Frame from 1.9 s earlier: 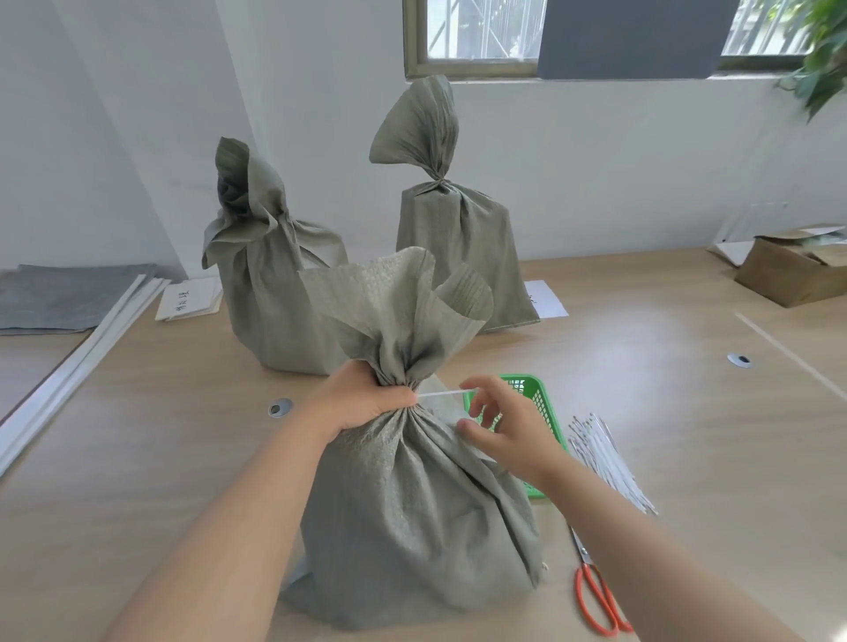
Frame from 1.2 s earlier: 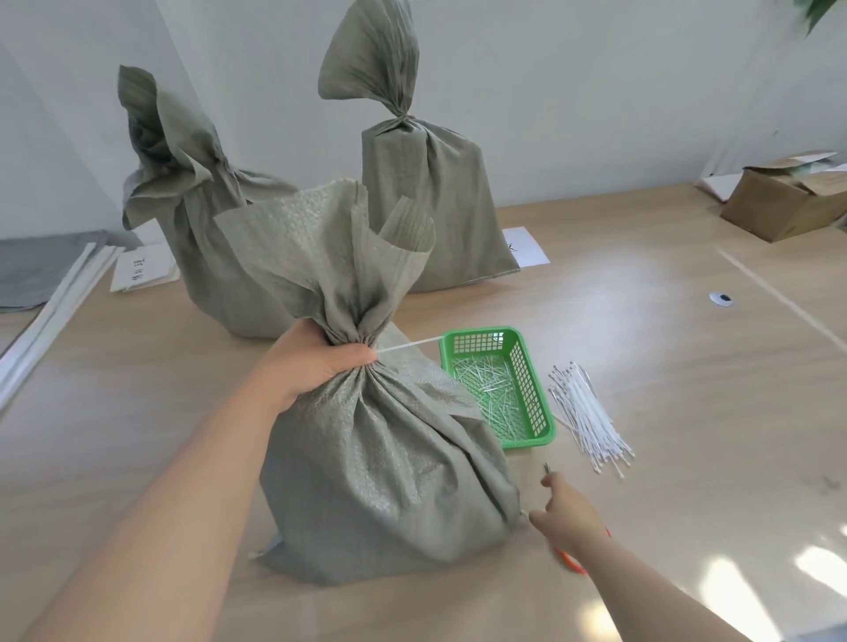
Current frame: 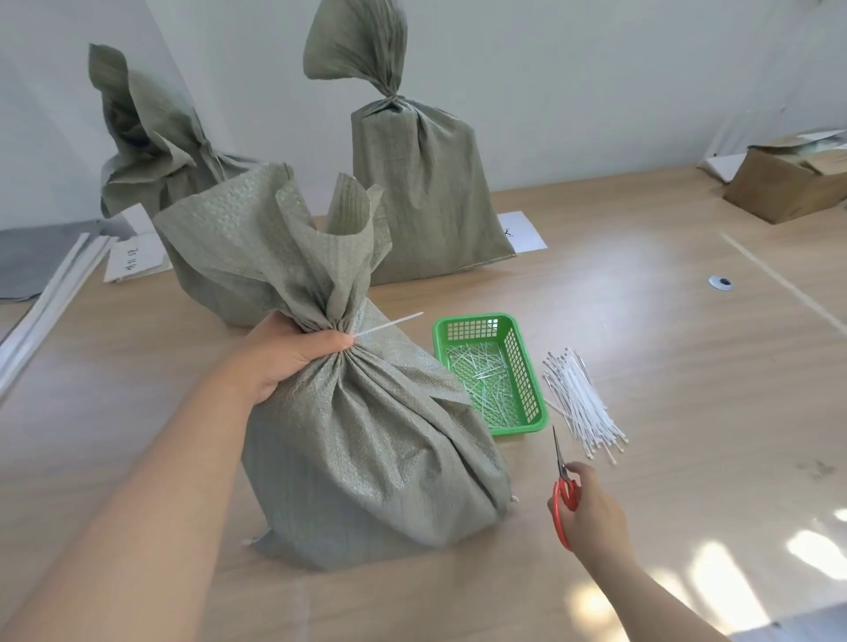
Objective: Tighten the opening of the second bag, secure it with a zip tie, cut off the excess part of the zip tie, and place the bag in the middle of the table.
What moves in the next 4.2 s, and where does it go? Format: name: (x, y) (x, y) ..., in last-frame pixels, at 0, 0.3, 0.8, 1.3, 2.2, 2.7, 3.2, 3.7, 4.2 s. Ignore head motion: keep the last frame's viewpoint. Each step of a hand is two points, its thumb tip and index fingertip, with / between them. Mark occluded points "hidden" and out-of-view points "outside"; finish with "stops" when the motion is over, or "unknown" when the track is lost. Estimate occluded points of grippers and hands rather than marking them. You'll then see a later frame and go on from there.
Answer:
gray-green woven sack with notched top: (360, 421) (355, 425) (344, 425) (340, 427) (328, 430) (351, 429) (352, 424) stops
orange-handled scissors: (564, 487) (507, 428) (368, 398) (353, 386) (357, 399) (448, 407) (522, 500) (529, 511) (532, 503)
white zip tie: (359, 335) (359, 332) (355, 329) (358, 325) (351, 334) (350, 338) (343, 336) stops
left hand: (354, 339)/(351, 318) (354, 337)/(346, 315) (355, 334)/(355, 313) (355, 332)/(353, 313) (351, 336)/(353, 318) (350, 346)/(350, 321) (343, 344)/(338, 314) stops
right hand: (557, 493)/(563, 473) (498, 421)/(504, 409) (377, 389)/(399, 393) (358, 376)/(380, 386) (359, 385)/(378, 395) (437, 401)/(455, 405) (518, 508)/(526, 496) (529, 515)/(535, 516) (536, 522)/(535, 504)

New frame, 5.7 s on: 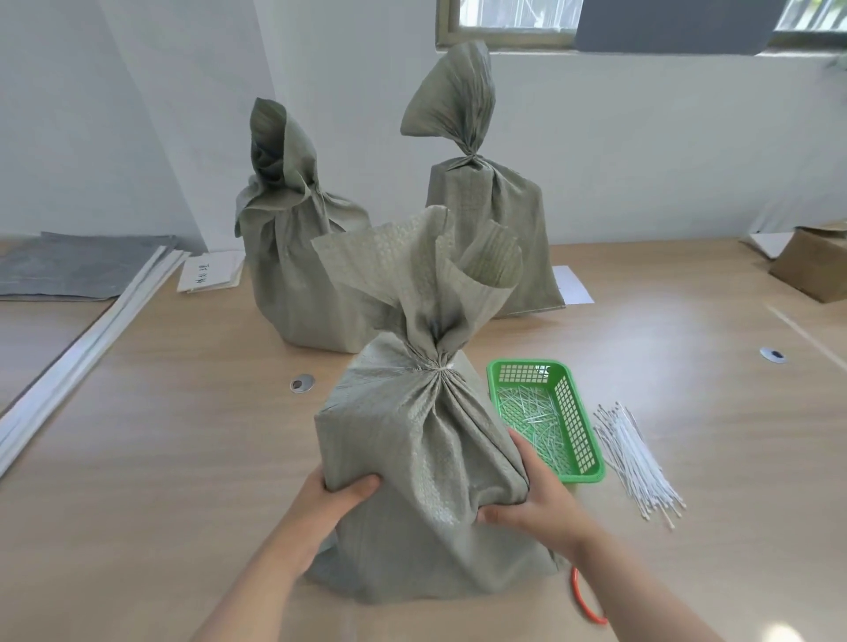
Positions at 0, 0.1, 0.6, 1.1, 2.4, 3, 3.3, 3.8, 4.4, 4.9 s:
gray-green woven sack with notched top: (430, 457) (422, 457) (429, 408) (524, 332) (765, 198) (660, 227) (636, 235) stops
white zip tie: (443, 367) (443, 361) (474, 273) (596, 184) (820, 102) (686, 164) (662, 177) stops
left hand: (386, 489)/(372, 463) (385, 485)/(369, 460) (421, 445)/(374, 427) (525, 347)/(474, 338) (751, 200)/(737, 196) (648, 228)/(638, 229) (628, 235)/(618, 237) (625, 242)/(610, 236) (630, 244)/(597, 225) (677, 253)/(646, 227)
right hand: (478, 524)/(492, 432) (481, 518)/(487, 436) (513, 468)/(503, 382) (617, 396)/(620, 312) (834, 225)/(840, 182) (707, 243)/(703, 215) (679, 254)/(677, 224) (677, 258)/(676, 225) (692, 254)/(694, 218) (743, 258)/(743, 219)

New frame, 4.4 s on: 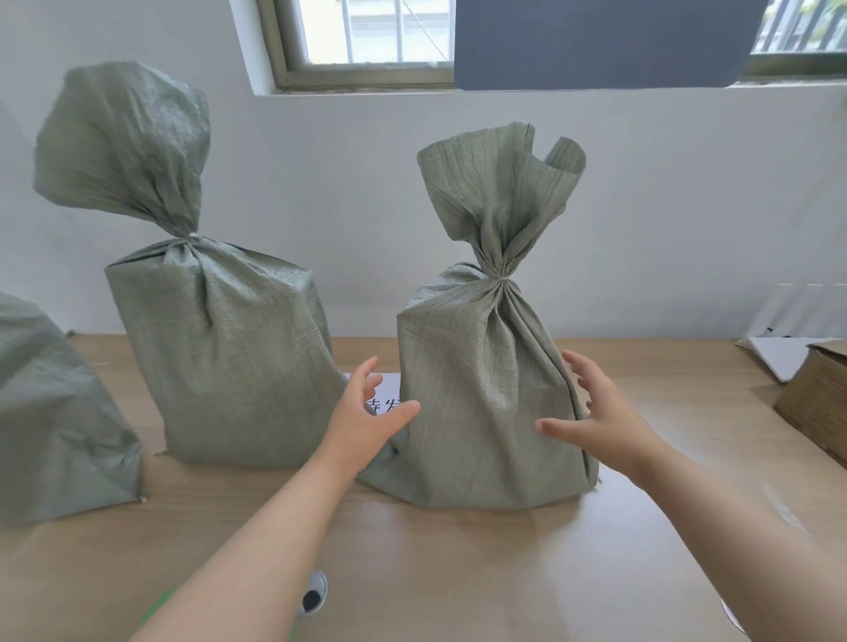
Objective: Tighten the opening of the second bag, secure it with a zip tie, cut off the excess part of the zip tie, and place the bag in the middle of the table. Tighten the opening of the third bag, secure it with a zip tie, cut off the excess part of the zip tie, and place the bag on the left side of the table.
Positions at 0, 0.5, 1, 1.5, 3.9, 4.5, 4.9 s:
gray-green woven sack: (46, 424) (46, 424) (46, 424) (46, 424) hidden outside outside
left hand: (415, 401)/(380, 356) (316, 520)/(295, 429) outside outside unknown
right hand: (536, 428)/(557, 354) (503, 544)/(534, 424) outside outside unknown

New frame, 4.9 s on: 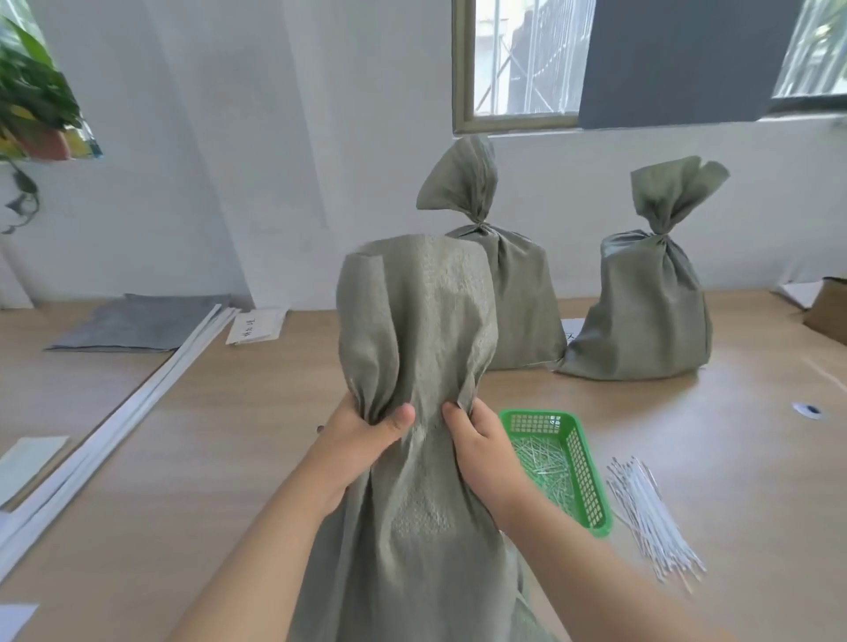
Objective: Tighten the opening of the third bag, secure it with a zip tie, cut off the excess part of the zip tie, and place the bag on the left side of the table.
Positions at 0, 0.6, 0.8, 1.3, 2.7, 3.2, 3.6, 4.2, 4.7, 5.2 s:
gray-green woven sack: (417, 496) (438, 531) (439, 536) (446, 538) (449, 531) (442, 533) (445, 536) (447, 530) (452, 536) (464, 537)
white zip tie: (620, 511) (620, 511) (620, 511) (620, 511) (620, 511) (620, 511) (620, 511) (618, 515) (619, 505) (580, 416)
left hand: (423, 394)/(407, 380) (486, 463)/(474, 434) (470, 450)/(467, 440) (507, 502)/(485, 440) (497, 420)/(467, 448) (493, 419)/(465, 437) (495, 419)/(466, 433) (497, 422)/(465, 432) (502, 422)/(467, 434) (513, 417)/(494, 448)
right hand: (448, 404)/(430, 402) (449, 429)/(438, 402) (462, 475)/(454, 395) (427, 414)/(428, 395) (569, 455)/(564, 434) (624, 513)/(624, 496) (629, 523)/(628, 512) (637, 534)/(645, 542) (633, 512)/(637, 517) (591, 450)/(593, 442)

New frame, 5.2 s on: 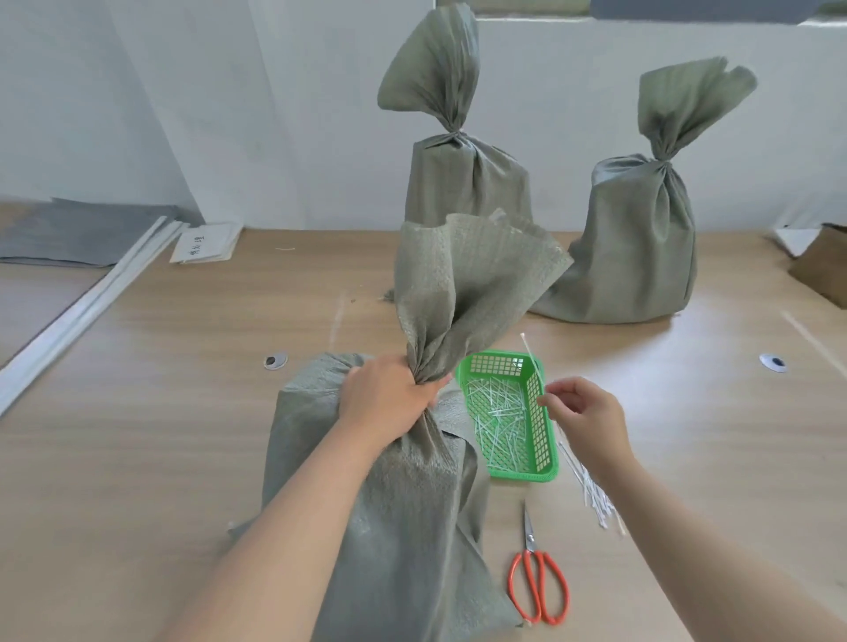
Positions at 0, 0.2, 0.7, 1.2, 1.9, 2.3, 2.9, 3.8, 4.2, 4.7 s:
gray-green woven sack: (397, 483) (395, 483) (383, 481) (376, 484) (364, 486) (348, 479) (341, 466) (318, 469) stops
white zip tie: (535, 364) (516, 338) (469, 347) (436, 357) hidden hidden (359, 381) hidden hidden hidden
left hand: (452, 368)/(429, 401) (444, 367)/(431, 396) (442, 361)/(443, 349) (404, 372)/(392, 387) (391, 381)/(365, 388) (373, 390)/(355, 383) (381, 358)/(381, 336) (359, 356)/(345, 369) (356, 357)/(346, 362) (353, 363)/(324, 379)
right hand: (541, 401)/(544, 393) (515, 369)/(515, 354) (449, 370)/(444, 363) (435, 353)/(430, 362) (395, 389)/(394, 388) (380, 388)/(390, 400) (393, 387)/(373, 384) (321, 381)/(338, 397) (328, 388)/(336, 399) (332, 387)/(343, 397)

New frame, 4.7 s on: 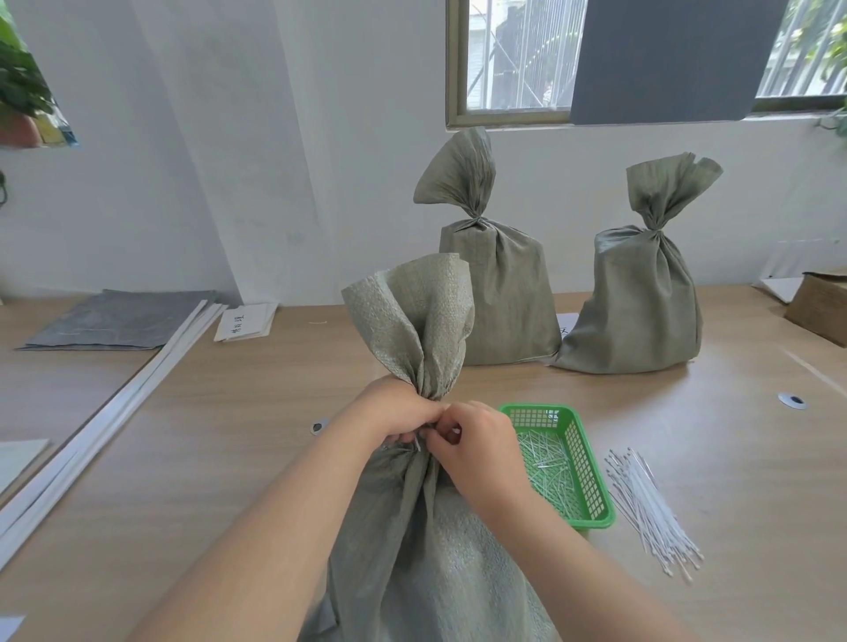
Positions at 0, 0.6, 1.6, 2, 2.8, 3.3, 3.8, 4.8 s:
gray-green woven sack: (423, 510) (425, 512) (430, 514) (427, 513) (425, 511) (424, 510) (428, 519) (429, 530)
left hand: (444, 413)/(423, 426) (434, 419)/(431, 425) (457, 435)/(452, 430) (452, 443)/(444, 439) (441, 426)/(439, 418) (443, 425)/(441, 416) (442, 430)/(438, 420) (447, 439)/(445, 431)
right hand: (427, 434)/(440, 442) (438, 433)/(454, 444) (448, 435)/(470, 458) (453, 433)/(459, 456) (458, 427)/(445, 419) (449, 427)/(445, 416) (456, 427)/(452, 420) (454, 439)/(446, 434)

